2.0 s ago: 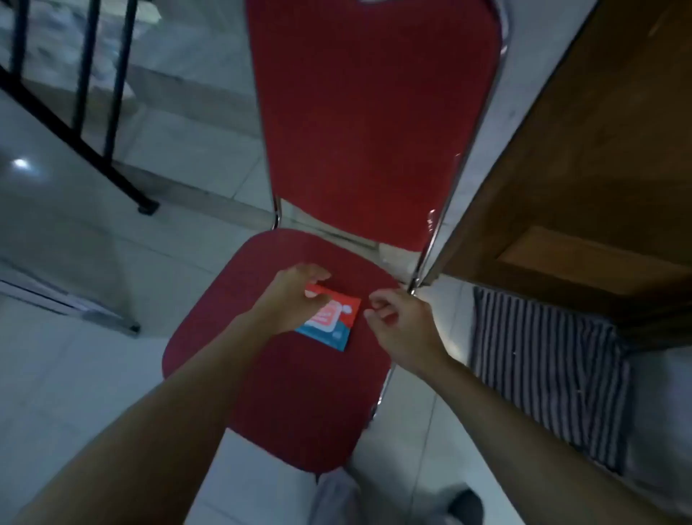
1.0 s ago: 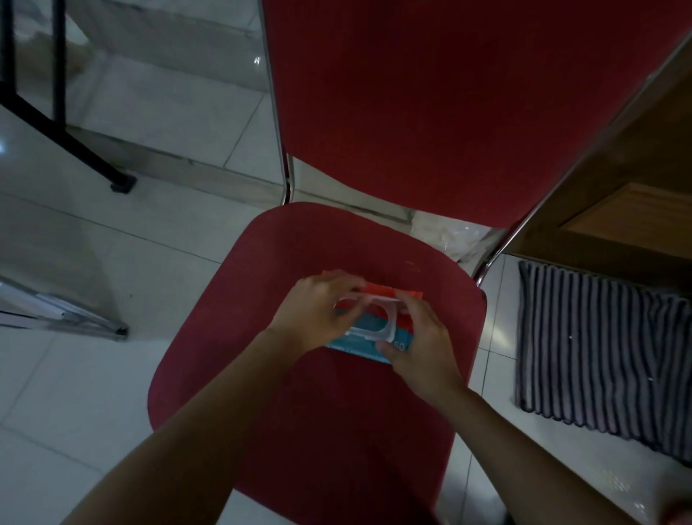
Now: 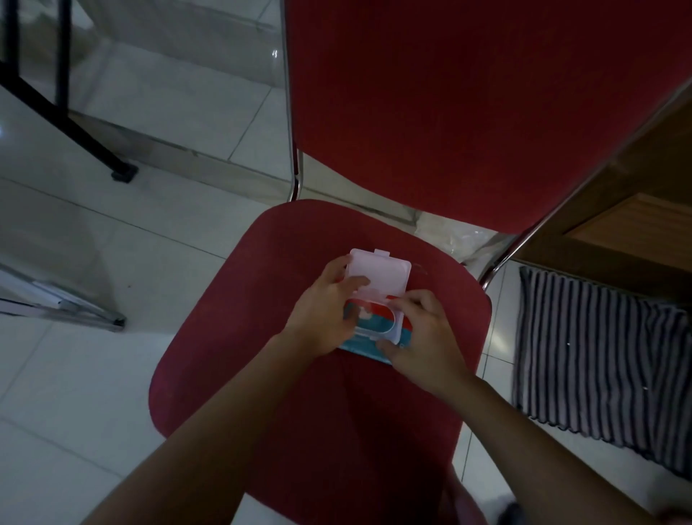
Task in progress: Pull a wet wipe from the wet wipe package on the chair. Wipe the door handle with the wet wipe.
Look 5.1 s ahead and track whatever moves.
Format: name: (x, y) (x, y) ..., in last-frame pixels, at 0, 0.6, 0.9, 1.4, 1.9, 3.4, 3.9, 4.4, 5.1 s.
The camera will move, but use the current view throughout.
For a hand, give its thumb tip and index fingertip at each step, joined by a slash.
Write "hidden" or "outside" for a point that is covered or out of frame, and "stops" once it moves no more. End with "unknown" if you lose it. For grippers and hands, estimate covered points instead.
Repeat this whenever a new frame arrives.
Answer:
white wet wipe: hidden hidden (368, 302) (422, 301) (428, 325) hidden hidden hidden hidden
left hand: (355, 304)/(365, 274) (328, 298)/(351, 295) (329, 298)/(354, 288) (335, 291)/(357, 275) (365, 312)/(345, 254) unknown
right hand: (379, 341)/(385, 300) (358, 306)/(355, 306) (379, 285)/(371, 286) (426, 266)/(420, 263) (422, 294)/(408, 281) unknown

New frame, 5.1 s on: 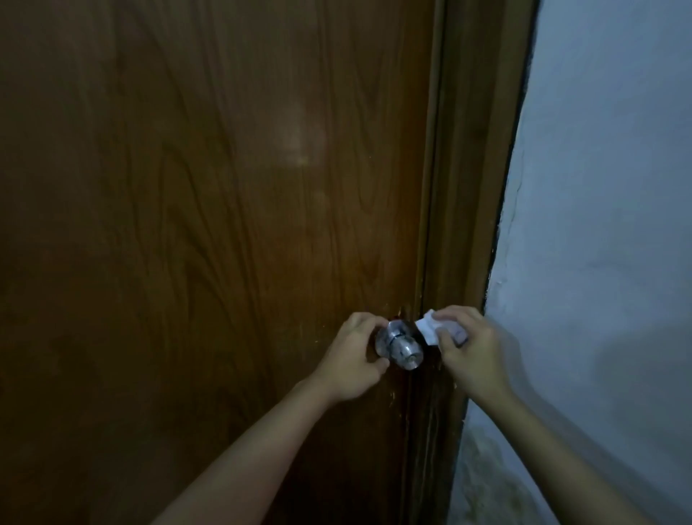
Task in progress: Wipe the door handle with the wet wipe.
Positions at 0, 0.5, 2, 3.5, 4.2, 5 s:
white wet wipe: (437, 329) (419, 350) (420, 353) (420, 349) stops
left hand: (390, 357)/(393, 318) (415, 363)/(399, 312) (406, 365)/(393, 315) (407, 367)/(397, 317) stops
right hand: (438, 328)/(431, 317) (422, 351)/(410, 327) (416, 353)/(414, 330) (416, 358)/(410, 326) (425, 358)/(437, 318) (416, 372)/(417, 326)

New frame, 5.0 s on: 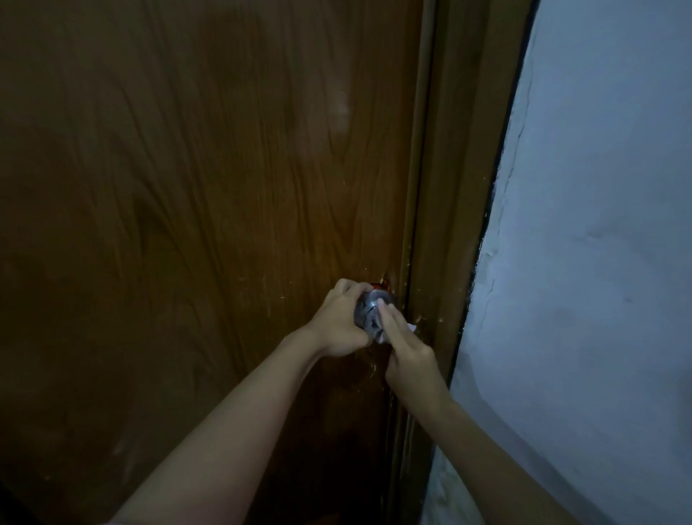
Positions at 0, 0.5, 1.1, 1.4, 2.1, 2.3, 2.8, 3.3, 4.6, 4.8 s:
white wet wipe: (396, 320) (381, 351) (392, 331) (393, 345) (362, 345) (356, 317) (369, 318) (368, 320) (386, 341) (396, 333)
left hand: (375, 339)/(373, 285) (376, 339)/(373, 284) (369, 340)/(373, 286) (366, 338)/(370, 283) (358, 354)/(356, 326) (347, 321)/(345, 298) (382, 325)/(375, 314) (380, 331)/(369, 309) (395, 340)/(384, 327) (397, 338)/(402, 324)
right hand: (385, 343)/(387, 293) (377, 336)/(402, 301) (393, 336)/(419, 293) (389, 357)/(410, 303) (368, 341)/(380, 315) (404, 328)/(401, 302) (397, 335)/(398, 293) (389, 331)/(395, 300) (388, 332)/(389, 306) (392, 327)/(390, 305)

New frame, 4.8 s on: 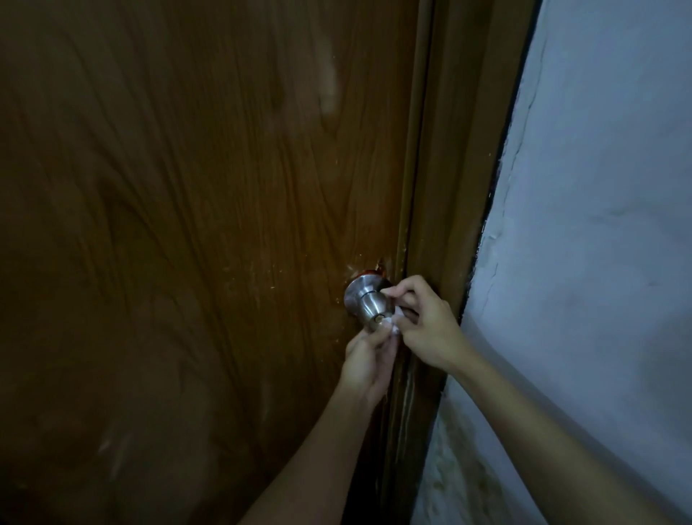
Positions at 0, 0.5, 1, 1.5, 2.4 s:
white wet wipe: (394, 322) (405, 338) (388, 294) (368, 301) (381, 287)
left hand: (395, 327)/(400, 312) (396, 355)/(366, 342) (366, 351)/(359, 333) (362, 338)/(359, 320) (374, 320)/(355, 266)
right hand: (390, 316)/(388, 293) (407, 328)/(401, 328) (391, 330)/(383, 294) (368, 326)/(357, 293) (382, 290)/(375, 284)

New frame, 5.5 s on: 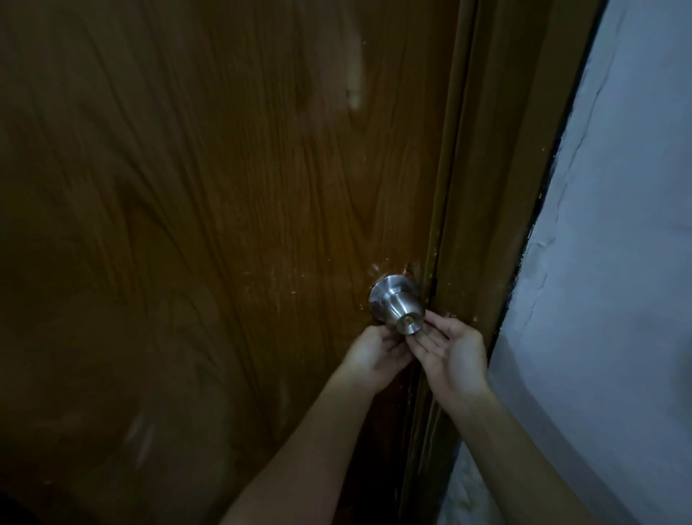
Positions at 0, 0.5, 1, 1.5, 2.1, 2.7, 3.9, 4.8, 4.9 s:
white wet wipe: hidden hidden (376, 323) (374, 318) (372, 311) (383, 295) hidden (369, 319) (370, 300)

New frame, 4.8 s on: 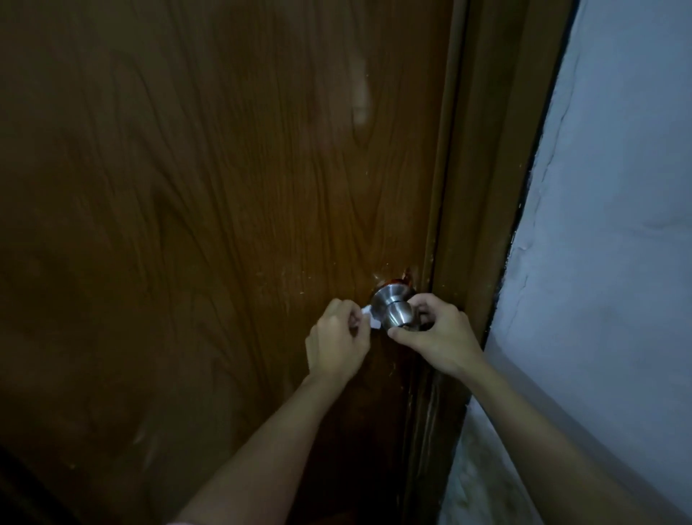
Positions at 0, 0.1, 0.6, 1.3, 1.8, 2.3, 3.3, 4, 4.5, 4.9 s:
white wet wipe: (370, 317) (371, 299) (404, 294) (409, 291) (412, 289) (403, 311) (384, 355) (400, 366) (400, 347) (397, 335)
left hand: (366, 313)/(363, 318) (365, 297)/(360, 300) (404, 283)/(404, 278) (392, 341)/(401, 344) (379, 337)/(382, 327) (372, 342)/(378, 330) (384, 361)/(388, 350) (361, 347)/(369, 361) (387, 342)/(388, 341) (369, 321)/(384, 327)
right hand: (389, 332)/(399, 310) (389, 332)/(397, 311) (390, 330)/(399, 305) (399, 343)/(407, 313) (414, 300)/(409, 288) (405, 320)/(394, 329) (384, 364)/(384, 356) (432, 361)/(426, 355) (427, 338)/(418, 331) (430, 314)/(419, 313)

